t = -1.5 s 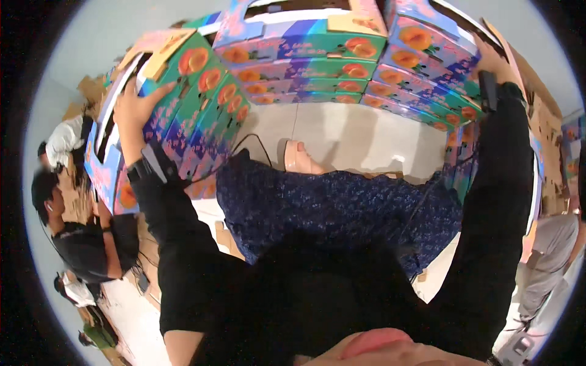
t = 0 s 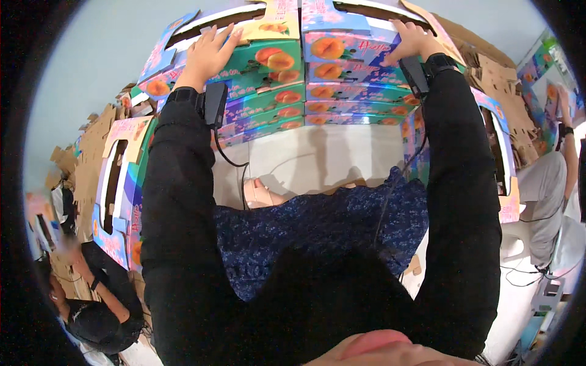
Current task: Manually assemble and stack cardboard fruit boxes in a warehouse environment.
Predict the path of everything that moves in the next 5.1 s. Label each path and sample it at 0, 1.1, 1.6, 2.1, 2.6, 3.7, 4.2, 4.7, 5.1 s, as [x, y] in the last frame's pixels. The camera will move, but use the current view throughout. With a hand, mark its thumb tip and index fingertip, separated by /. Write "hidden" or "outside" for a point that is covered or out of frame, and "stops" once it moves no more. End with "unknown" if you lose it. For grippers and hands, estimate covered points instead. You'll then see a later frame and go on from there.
colorful peach-print cardboard box: [227, 50] [228, 42] [225, 47] [225, 47] [215, 46] [376, 25] [370, 24] [358, 19] [357, 24]
colorful peach-print cardboard box: [375, 38] [502, 145] [501, 144] [498, 152] stops
left hand: [236, 44]/[234, 24] [247, 33]/[238, 23] [132, 142]/[130, 134] [135, 151]/[134, 143] [136, 153]/[134, 151] [135, 155]/[133, 157] stops
right hand: [394, 63]/[395, 18] [487, 141]/[513, 128] [490, 144]/[512, 129] [323, 42]/[339, 13] [243, 58]/[243, 20] [428, 67]/[409, 24] [373, 40]/[383, 10] [373, 36]/[377, 4] [373, 42]/[367, 8]

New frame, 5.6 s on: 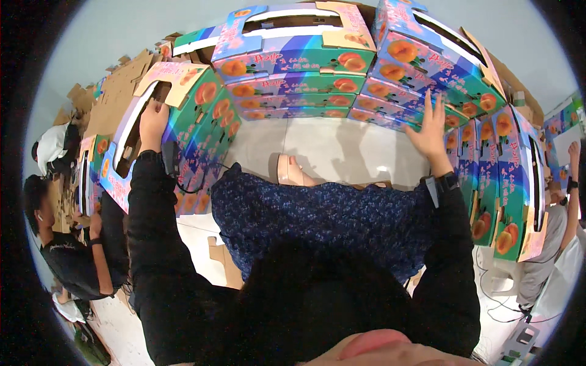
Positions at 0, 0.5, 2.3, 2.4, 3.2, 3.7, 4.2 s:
colorful peach-print cardboard box: [438, 50] [436, 54] [441, 68] [441, 68] [434, 50] [468, 47] [545, 153]
left hand: [163, 104]/[160, 107] [160, 106]/[156, 110] [155, 105]/[149, 117] [156, 106]/[151, 116] [157, 107]/[154, 118] [159, 109]/[156, 119] [159, 107]/[153, 114]
right hand: [404, 125]/[430, 91] [446, 87]/[478, 98] [380, 154]/[387, 136] [407, 121]/[424, 105] [454, 54]/[460, 46] [479, 56]/[495, 68] [559, 177]/[564, 160]

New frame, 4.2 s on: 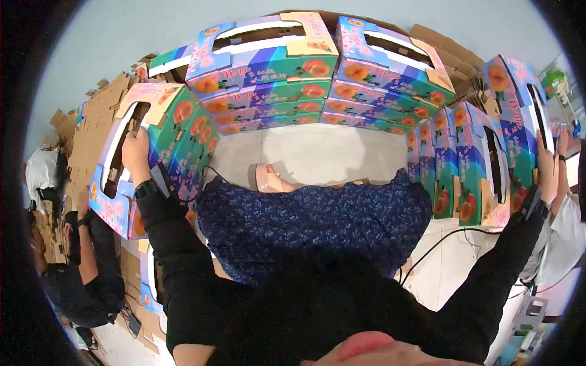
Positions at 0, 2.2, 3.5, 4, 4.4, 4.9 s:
colorful peach-print cardboard box: [520, 128] [494, 151] stops
colorful peach-print cardboard box: [151, 279] [151, 279] [106, 313] outside [393, 20] [396, 45]
left hand: [142, 126]/[136, 134] [136, 140]/[122, 135] [139, 292]/[127, 322] [151, 176]/[89, 122] [383, 70]/[393, 16] [409, 78]/[402, 37]
right hand: [539, 148]/[542, 132] [506, 239]/[502, 232] [382, 172]/[381, 165] [338, 186]/[337, 183] [331, 193]/[329, 187] [326, 200]/[324, 190]

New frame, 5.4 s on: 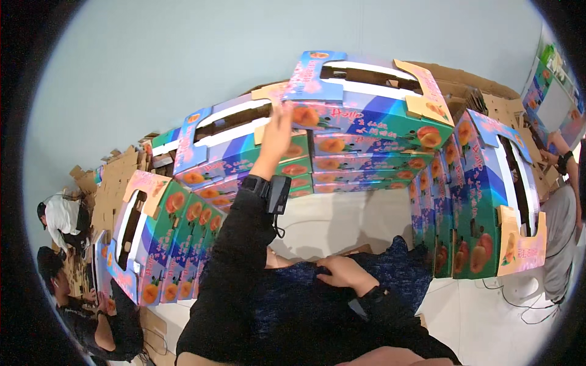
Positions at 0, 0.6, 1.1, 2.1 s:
colorful peach-print cardboard box: [368, 101] [383, 116] stops
left hand: [296, 105]/[291, 101] [317, 165]/[307, 118] [237, 255]/[226, 228] outside
right hand: [320, 277]/[320, 265] [323, 277]/[324, 265] [324, 277]/[324, 264] [334, 269]/[337, 255]

